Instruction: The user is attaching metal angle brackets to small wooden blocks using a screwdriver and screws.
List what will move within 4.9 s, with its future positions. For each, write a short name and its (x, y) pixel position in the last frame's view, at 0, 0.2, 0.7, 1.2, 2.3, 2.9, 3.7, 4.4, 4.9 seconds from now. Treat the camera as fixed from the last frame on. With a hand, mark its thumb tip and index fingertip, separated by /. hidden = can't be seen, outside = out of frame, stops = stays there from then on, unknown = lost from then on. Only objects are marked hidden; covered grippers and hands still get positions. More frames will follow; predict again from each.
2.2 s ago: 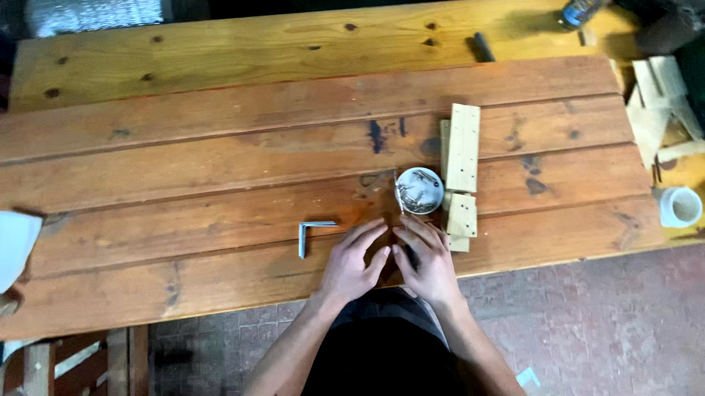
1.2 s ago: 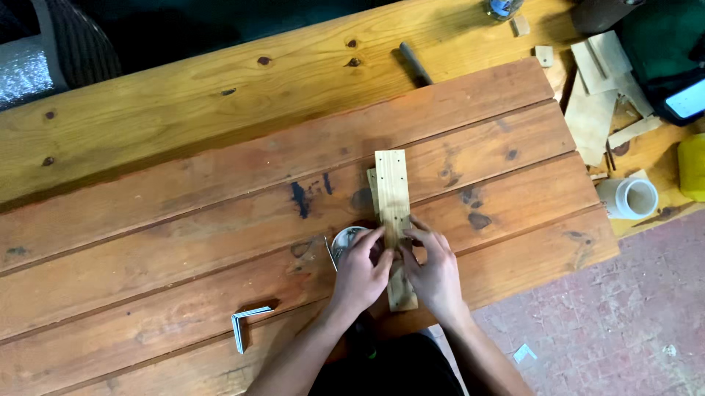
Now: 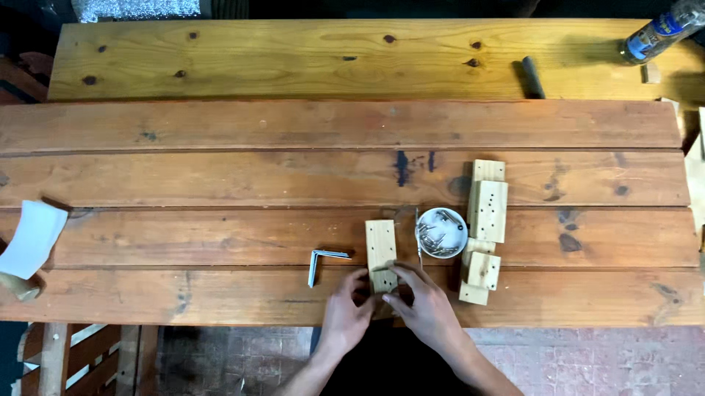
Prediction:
long wooden plank with drilled holes: (382, 257) (379, 260) (380, 272) (380, 271) (378, 279) stops
small wooden block with holes: (383, 279) (379, 280) (382, 277) hidden (342, 231) (356, 232) (365, 234) (369, 231) (372, 219)
metal angle bracket: (317, 253) (317, 253) (317, 254) (313, 251) (378, 254) (382, 251) (381, 256) (385, 255) (378, 232)
left hand: (380, 296)/(370, 272) (367, 303)/(365, 279) (322, 274)/(309, 264) (302, 266)/(298, 266) (355, 246)/(339, 208) (362, 234)/(360, 217) (373, 241)/(374, 221) (381, 244)/(378, 216) (343, 236)/(338, 222)
right hand: (386, 297)/(388, 267) (382, 297)/(385, 270) (385, 283)/(388, 261) (378, 296)/(379, 257) (384, 242)/(372, 239) (383, 248)/(381, 239) (381, 254)/(383, 231) (382, 237)/(382, 219) (383, 226)/(388, 210)

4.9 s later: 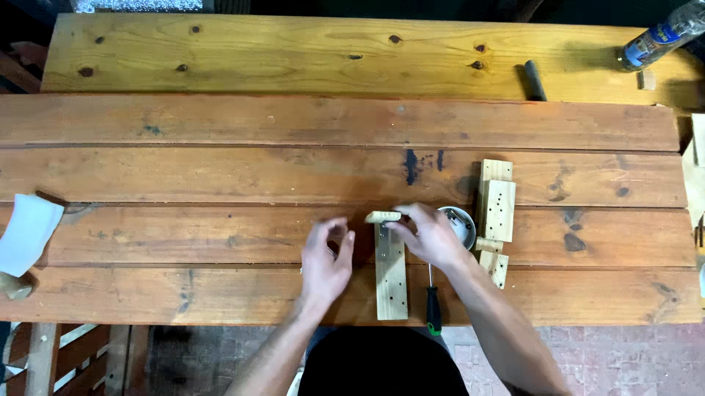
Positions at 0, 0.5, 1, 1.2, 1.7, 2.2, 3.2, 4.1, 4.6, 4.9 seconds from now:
long wooden plank with drilled holes: (391, 272) (393, 271) (397, 269) (398, 269) (399, 270) (400, 270) (407, 268) (402, 271) (397, 265) (394, 264)
small wooden block with holes: (383, 218) (395, 219) (396, 221) (397, 220) (397, 220) (391, 196) stops
metal angle bracket: (386, 231) (397, 232) (401, 235) (401, 234) (403, 235) (402, 234) (411, 232) (408, 234) (409, 238) (411, 232)
left hand: (352, 235)/(347, 221) (390, 268)/(388, 258) (397, 272)/(390, 257) (398, 272)/(392, 256) (395, 272)/(395, 252) (401, 271)/(403, 251) (401, 260)/(407, 246) (400, 257)/(405, 247) (394, 311)/(412, 305) (378, 321)/(413, 297)
right hand: (391, 226)/(395, 210) (406, 228)/(406, 216) (404, 224)/(404, 215) (404, 224)/(405, 216) (406, 225)/(406, 216) (441, 231)/(440, 213) (438, 246)/(437, 241) (411, 253)/(411, 255) (411, 237)/(419, 221) (418, 226)/(420, 219)

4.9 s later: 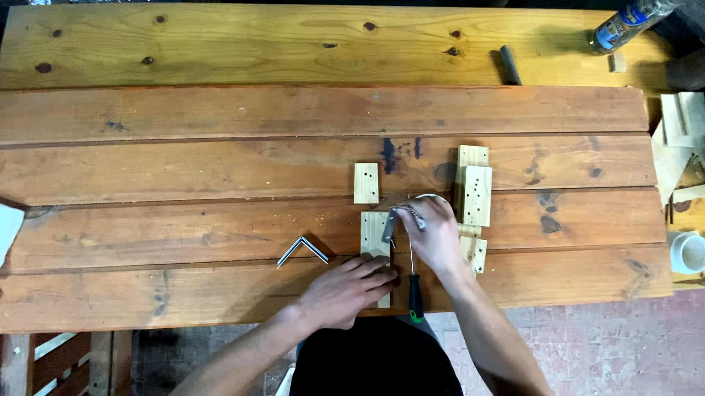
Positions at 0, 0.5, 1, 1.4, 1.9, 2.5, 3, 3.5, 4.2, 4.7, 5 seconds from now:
long wooden plank with drilled holes: (376, 253) (381, 244) (377, 264) (363, 260) (364, 265) (368, 263) (362, 267) stops
small wooden block with holes: (366, 183) (366, 183) (366, 183) (366, 183) (366, 183) (366, 183) (362, 181) (374, 186) (358, 209) stops
metal angle bracket: (391, 220) (444, 201) (426, 209) (403, 222) (363, 233) (353, 232) (351, 230) (351, 230) (354, 227) (356, 234) (355, 233)
left hand: (361, 311)/(395, 285) (386, 269)/(404, 261) (392, 266)/(364, 246) (377, 243)/(350, 232) (366, 294)/(355, 276) (376, 296)/(358, 275) (355, 272)/(343, 254) (337, 250)/(332, 239) (352, 223)/(345, 213) (357, 226)/(354, 218) (353, 225)/(354, 218)
right hand: (398, 214)/(400, 207) (458, 203)/(460, 200) (441, 206)/(443, 204) (417, 213)/(415, 209) (365, 226)/(367, 219) (354, 223)/(355, 218) (365, 192)/(377, 163) (380, 185)/(379, 176) (364, 221)/(360, 206) (365, 217)/(365, 212) (358, 215)/(358, 213)

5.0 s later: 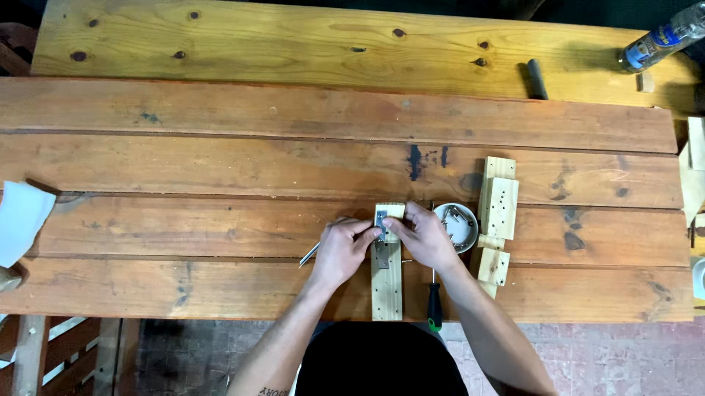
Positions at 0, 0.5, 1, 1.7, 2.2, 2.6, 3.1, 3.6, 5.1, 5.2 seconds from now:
small wooden block with holes: (391, 217) (386, 217) (389, 227) (389, 229) (390, 227) (394, 202) stops
left hand: (380, 230)/(381, 224) (371, 230)/(371, 224) (372, 230)/(372, 226) (374, 229)/(375, 222) (382, 287)/(383, 267) (384, 287)/(383, 266) (383, 290)/(384, 267) (381, 289)/(382, 269) (382, 260)/(389, 250) (385, 256)/(389, 251)
right hand: (385, 221)/(385, 218) (383, 226)/(388, 213) (384, 232)/(387, 220) (389, 233)/(389, 222) (391, 234)/(393, 219) (398, 196)/(404, 178) (408, 265)/(407, 260) (423, 268)/(408, 260) (416, 261)/(404, 264) (436, 269)/(422, 271)

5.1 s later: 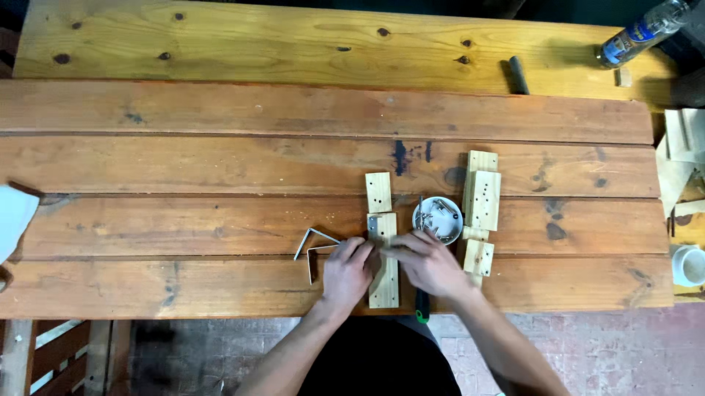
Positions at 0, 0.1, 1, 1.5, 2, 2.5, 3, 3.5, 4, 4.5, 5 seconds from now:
screwdriver with black and green handle: (422, 293) (422, 293) (435, 271) (426, 270) (410, 271) (414, 264) (408, 255) (396, 262) (398, 259) (434, 290) (413, 269)
right hand: (400, 253)/(389, 257) (420, 260)/(406, 263) (416, 264)/(423, 263) (402, 264)/(412, 262) (401, 262)/(392, 258) (399, 267)/(396, 262) (389, 259)/(389, 255) (385, 259)/(387, 258) (382, 255)/(388, 257) (409, 277)/(410, 268) (417, 254)/(400, 250)

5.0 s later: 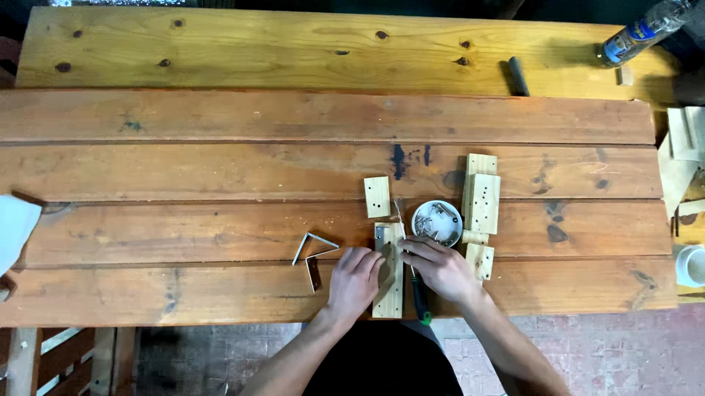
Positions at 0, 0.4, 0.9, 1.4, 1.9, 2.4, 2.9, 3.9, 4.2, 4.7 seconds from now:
screwdriver with black and green handle: (413, 273) (411, 270) (411, 270) (411, 270) (411, 270) (411, 270) (411, 270) (412, 270) (411, 271) (461, 258)
small metal screw: hidden hidden (426, 227) (405, 229) (409, 223) (403, 241) (388, 242) hidden hidden (391, 241)
left hand: (381, 258)/(380, 257) (389, 258)/(388, 257) (387, 248)/(390, 242) (381, 242)/(384, 239) (378, 243)/(382, 242) (377, 245)/(382, 245) (376, 248)/(380, 247) (387, 242)/(390, 238) stops
right hand: (416, 258)/(400, 254) (431, 240)/(425, 235) (425, 230)/(430, 229) (415, 233)/(406, 231) (420, 237)/(407, 230) (410, 245)/(401, 238) (392, 244)/(389, 243) (418, 256)/(408, 260) (419, 260)/(411, 262) (433, 255)/(438, 253)

